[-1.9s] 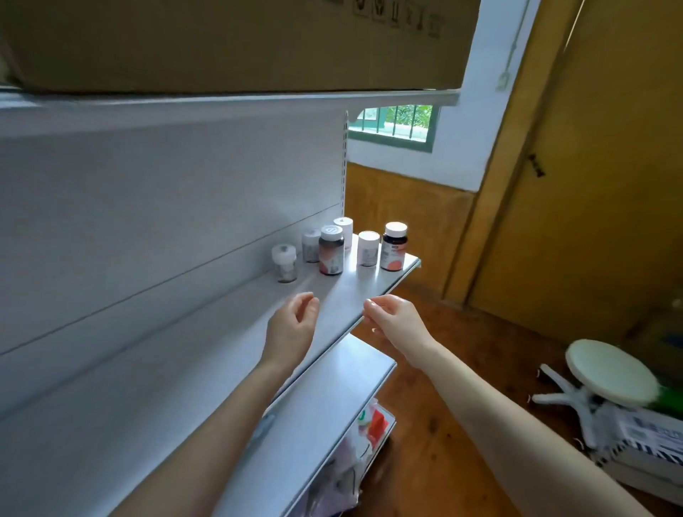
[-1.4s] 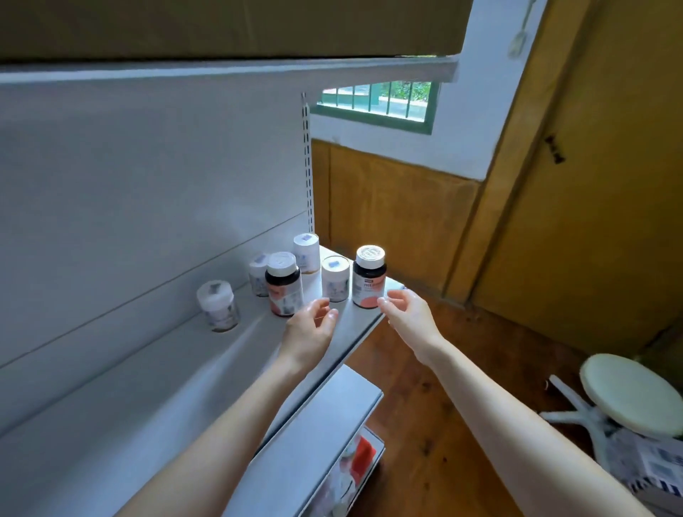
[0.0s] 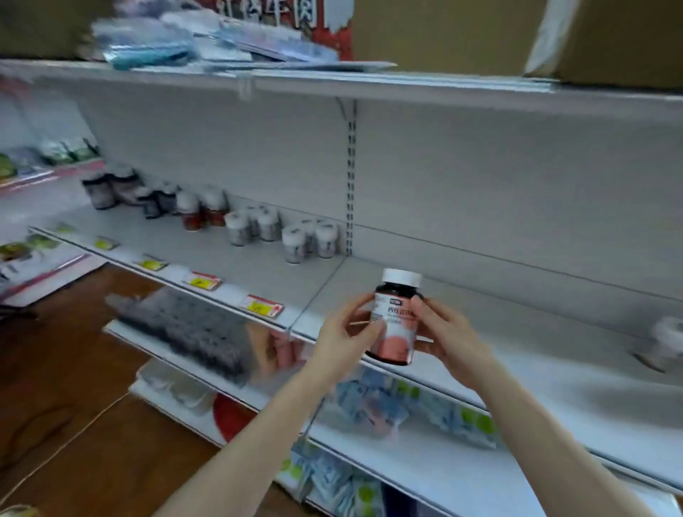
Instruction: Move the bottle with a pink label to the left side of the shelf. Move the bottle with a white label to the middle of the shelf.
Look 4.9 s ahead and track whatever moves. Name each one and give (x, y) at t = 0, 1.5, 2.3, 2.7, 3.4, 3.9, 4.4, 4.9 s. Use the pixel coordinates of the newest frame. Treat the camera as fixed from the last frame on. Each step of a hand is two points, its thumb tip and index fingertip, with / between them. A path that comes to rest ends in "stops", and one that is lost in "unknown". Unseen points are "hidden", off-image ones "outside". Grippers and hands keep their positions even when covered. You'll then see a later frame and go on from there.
dark bottle with pink label: (395, 318) outside (67, 187) (94, 201) (111, 194) stops
left hand: (388, 327)/(383, 295) outside (57, 192)/(60, 182) (81, 205)/(89, 198) (93, 202)/(101, 200) (92, 200)/(99, 199) (90, 201)/(100, 198) (132, 215)/(143, 215)
right hand: (409, 302)/(401, 306) outside (53, 186)/(65, 178) (78, 202)/(93, 194) (97, 197)/(118, 190) (98, 196)/(119, 188) (103, 200)/(119, 197) (141, 217)/(158, 217)

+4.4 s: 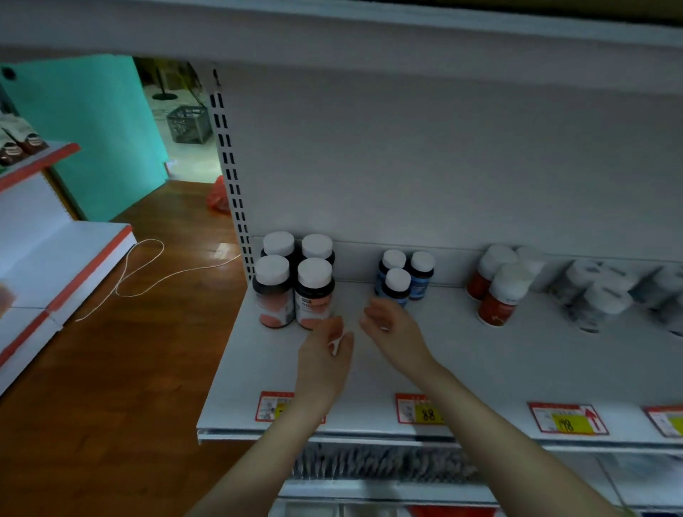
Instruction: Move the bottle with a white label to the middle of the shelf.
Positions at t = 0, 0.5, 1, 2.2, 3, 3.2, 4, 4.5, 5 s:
left hand: (346, 329)/(338, 313) (635, 366)/(623, 354) outside outside outside outside outside outside outside/(666, 324)
right hand: (361, 318)/(366, 299) (669, 367)/(657, 350) outside outside outside outside outside outside outside

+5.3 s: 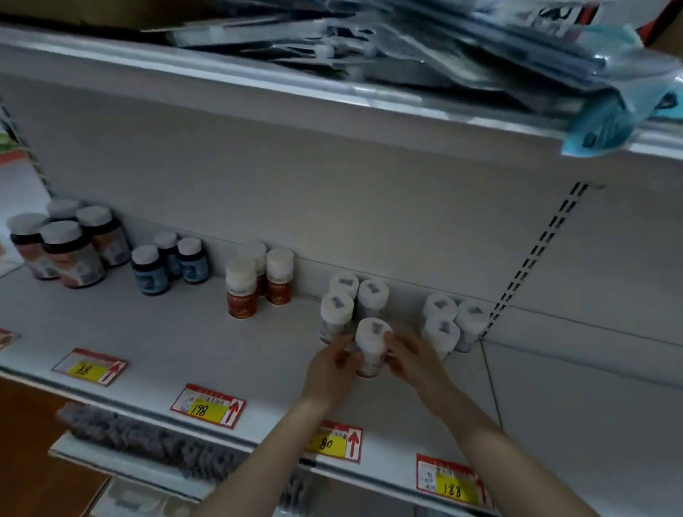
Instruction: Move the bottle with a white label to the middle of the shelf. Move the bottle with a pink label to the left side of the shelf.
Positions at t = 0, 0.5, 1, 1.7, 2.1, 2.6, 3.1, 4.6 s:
white bottle with yellow-banded white label: (371, 345) (367, 326) stops
left hand: (359, 350)/(359, 331) (357, 347)/(352, 360) (352, 339)/(355, 347) (639, 432)/(644, 433) outside outside outside outside
right hand: (383, 333)/(379, 348) (381, 315)/(374, 325) (384, 313)/(374, 324) outside/(682, 448) outside outside outside outside

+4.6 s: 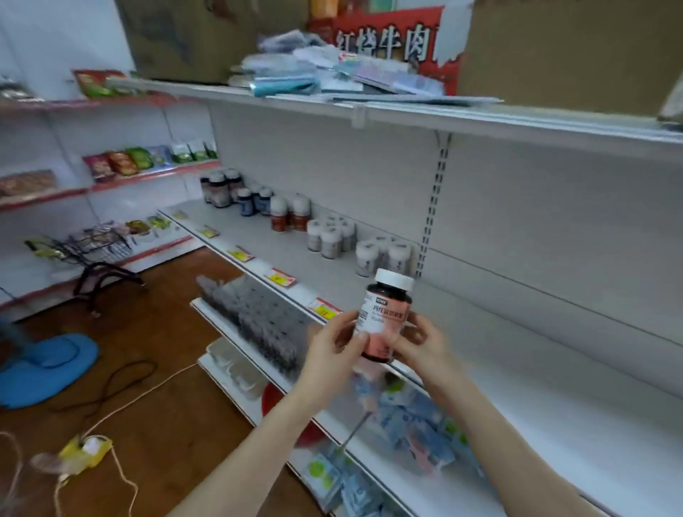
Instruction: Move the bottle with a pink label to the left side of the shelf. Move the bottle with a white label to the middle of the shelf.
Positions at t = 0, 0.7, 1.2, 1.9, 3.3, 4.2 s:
dark bottle with pink label: (384, 316) (167, 228) (143, 186) (168, 180) (189, 186) (187, 183)
left hand: (367, 334)/(371, 315) (158, 240)/(155, 227) (133, 192)/(134, 184) (161, 186)/(169, 181) (185, 195)/(196, 188) (180, 193)/(190, 197)
right hand: (380, 335)/(386, 316) (169, 242)/(173, 228) (145, 196)/(152, 187) (165, 189)/(169, 182) (179, 193)/(193, 183) (192, 197)/(204, 197)

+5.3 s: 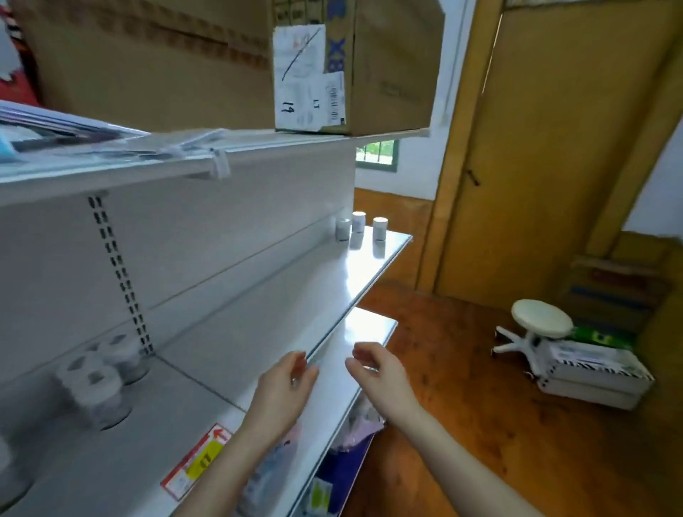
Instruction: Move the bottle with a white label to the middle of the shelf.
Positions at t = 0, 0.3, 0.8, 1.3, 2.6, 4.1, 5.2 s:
white bottle with white label: (380, 228) (380, 228) (380, 228) (380, 228) (356, 240) (171, 370) (142, 368)
left hand: (321, 366)/(315, 361) (367, 288)/(360, 284) (406, 243)/(399, 242) (384, 234)/(375, 231) (357, 241)/(354, 235) (164, 380)/(152, 367) (146, 390)/(159, 386)
right hand: (346, 357)/(348, 345) (392, 294)/(393, 289) (421, 242)/(421, 239) (394, 227)/(394, 225) (359, 229)/(354, 224) (180, 370)/(169, 359) (157, 374)/(148, 362)

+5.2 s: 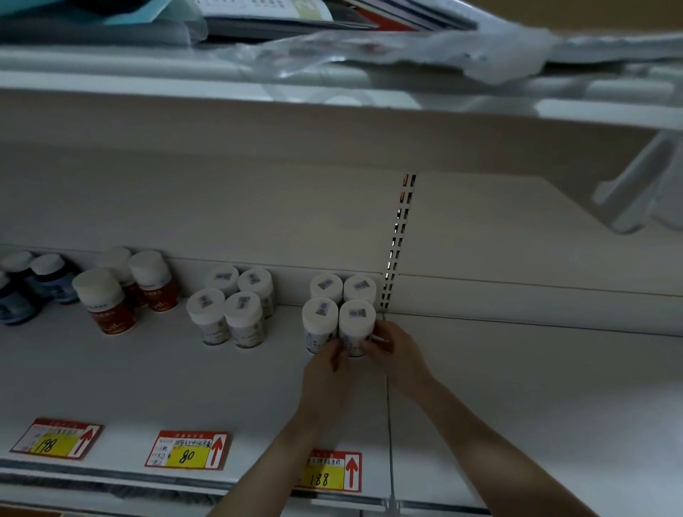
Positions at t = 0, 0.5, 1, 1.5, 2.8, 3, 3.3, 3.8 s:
left hand: (340, 352)/(349, 361) (403, 364)/(406, 357) outside outside outside outside outside outside
right hand: (360, 343)/(366, 324) (426, 362)/(427, 352) outside outside outside outside outside outside

